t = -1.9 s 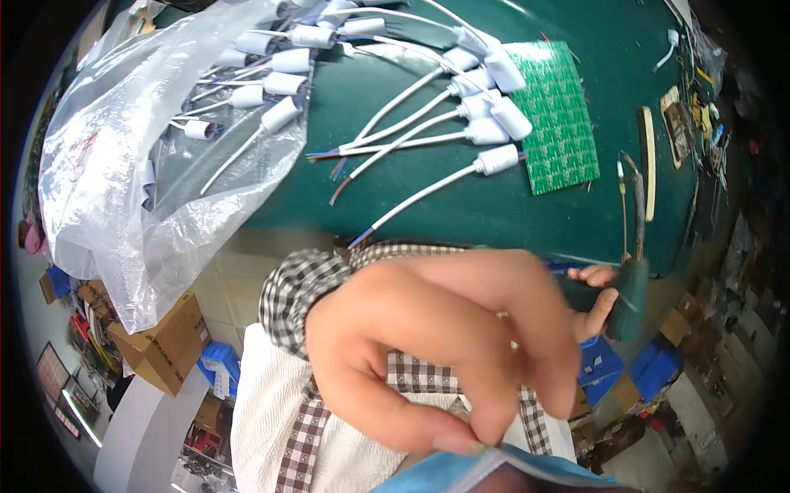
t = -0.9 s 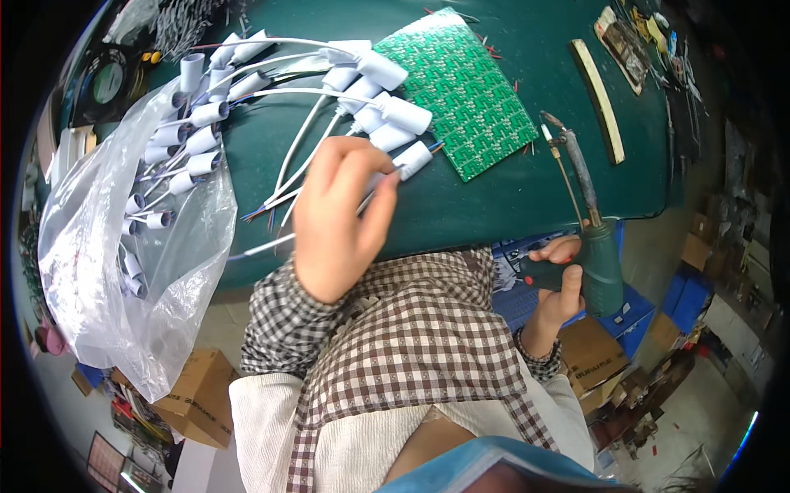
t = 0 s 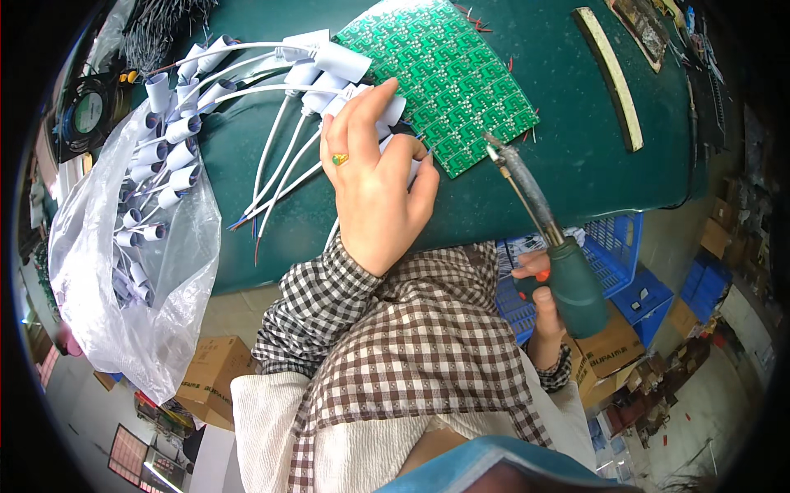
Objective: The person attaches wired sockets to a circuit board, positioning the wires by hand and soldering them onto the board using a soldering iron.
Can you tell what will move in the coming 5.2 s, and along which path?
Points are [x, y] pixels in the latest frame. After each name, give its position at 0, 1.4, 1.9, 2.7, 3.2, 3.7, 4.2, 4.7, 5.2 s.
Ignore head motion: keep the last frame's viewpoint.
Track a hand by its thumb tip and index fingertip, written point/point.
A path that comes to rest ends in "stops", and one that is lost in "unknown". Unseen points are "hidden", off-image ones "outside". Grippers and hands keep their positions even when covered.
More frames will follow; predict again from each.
green-handled soldering gun: [569, 267] [528, 264] [538, 267] [544, 266] [547, 267] [539, 267] [534, 266] [529, 265] [540, 268]
right hand: [522, 295]/[537, 246] [480, 288]/[506, 249] [487, 290]/[512, 247] [492, 289]/[525, 238] [498, 286]/[529, 233] [491, 293]/[519, 245] [486, 291]/[508, 251] [482, 290]/[509, 247] [490, 294]/[511, 253]

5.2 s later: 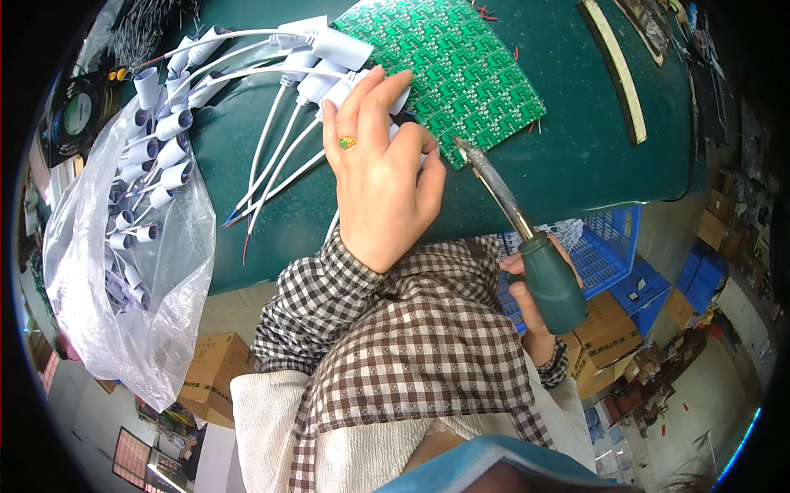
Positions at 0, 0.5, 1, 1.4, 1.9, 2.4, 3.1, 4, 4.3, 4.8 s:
green-handled soldering gun: [543, 261] [545, 259] [553, 257] [566, 251] [609, 224] [602, 232] [586, 256] [559, 268] [541, 270] [535, 267]
white socket with wire lead: [421, 161] [422, 162] [424, 164] [416, 159] [404, 151] stops
white socket with wire lead: [175, 175] [175, 175] [175, 175] [175, 175] [192, 174] [177, 150] [424, 186] [424, 178] hidden hidden
left hand: [427, 153]/[423, 150] [428, 154]/[423, 148] [429, 155]/[424, 150] [426, 153]/[418, 145] [197, 181]/[185, 164] [190, 132]/[177, 116] [427, 172]/[426, 163] [430, 163]/[420, 161] [429, 162]/[424, 157] unknown
right hand: [493, 288]/[513, 246] [495, 287]/[520, 236] [499, 279]/[529, 231] [521, 273]/[535, 231] [573, 238]/[572, 216] [568, 247]/[563, 224] [557, 272]/[554, 233] [509, 297]/[533, 243] [494, 293]/[513, 255] [486, 292]/[512, 248]

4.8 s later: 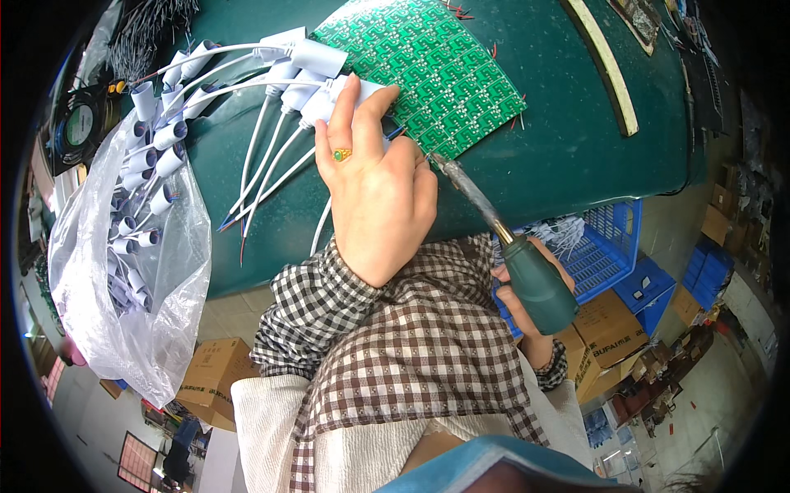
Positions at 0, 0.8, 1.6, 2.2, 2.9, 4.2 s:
right hand: [479, 291]/[505, 247] [486, 295]/[507, 252] [493, 292]/[510, 251] [494, 287]/[520, 236] [488, 295]/[510, 254] [479, 291]/[503, 252]

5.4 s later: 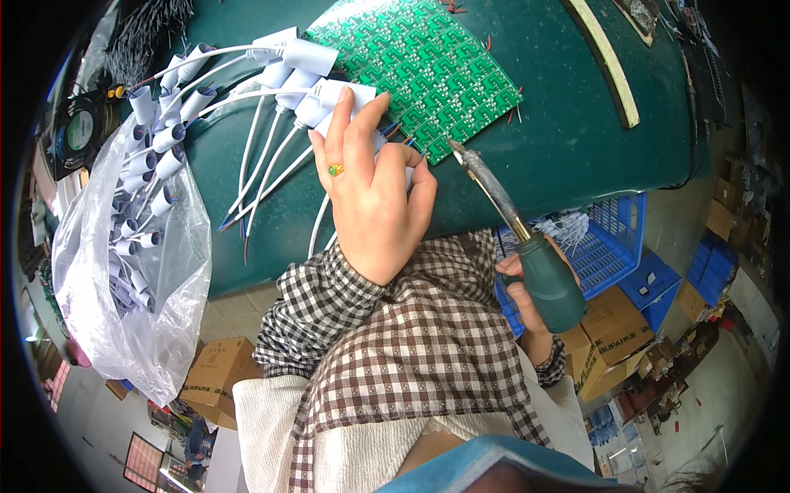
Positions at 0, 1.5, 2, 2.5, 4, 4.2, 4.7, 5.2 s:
green-handled soldering gun: [542, 261] [627, 143] [679, 147] [679, 96] [677, 74] stops
green circuit board: [420, 67] [420, 67] [420, 67] [420, 67] [425, 78] [428, 74] [437, 75] [438, 75]
left hand: [412, 165]/[408, 164] outside/[540, 487] outside [283, 120]/[270, 33] [325, 48]/[322, 56] [343, 54]/[333, 58] [355, 47]/[344, 55] [363, 59]/[335, 67]
right hand: [495, 289]/[512, 246] [637, 162]/[592, 111] [680, 163]/[646, 117] [681, 86]/[652, 81] [373, 41]/[378, 5] [358, 37]/[363, 2] [363, 38]/[373, 8] [361, 40]/[372, 7]

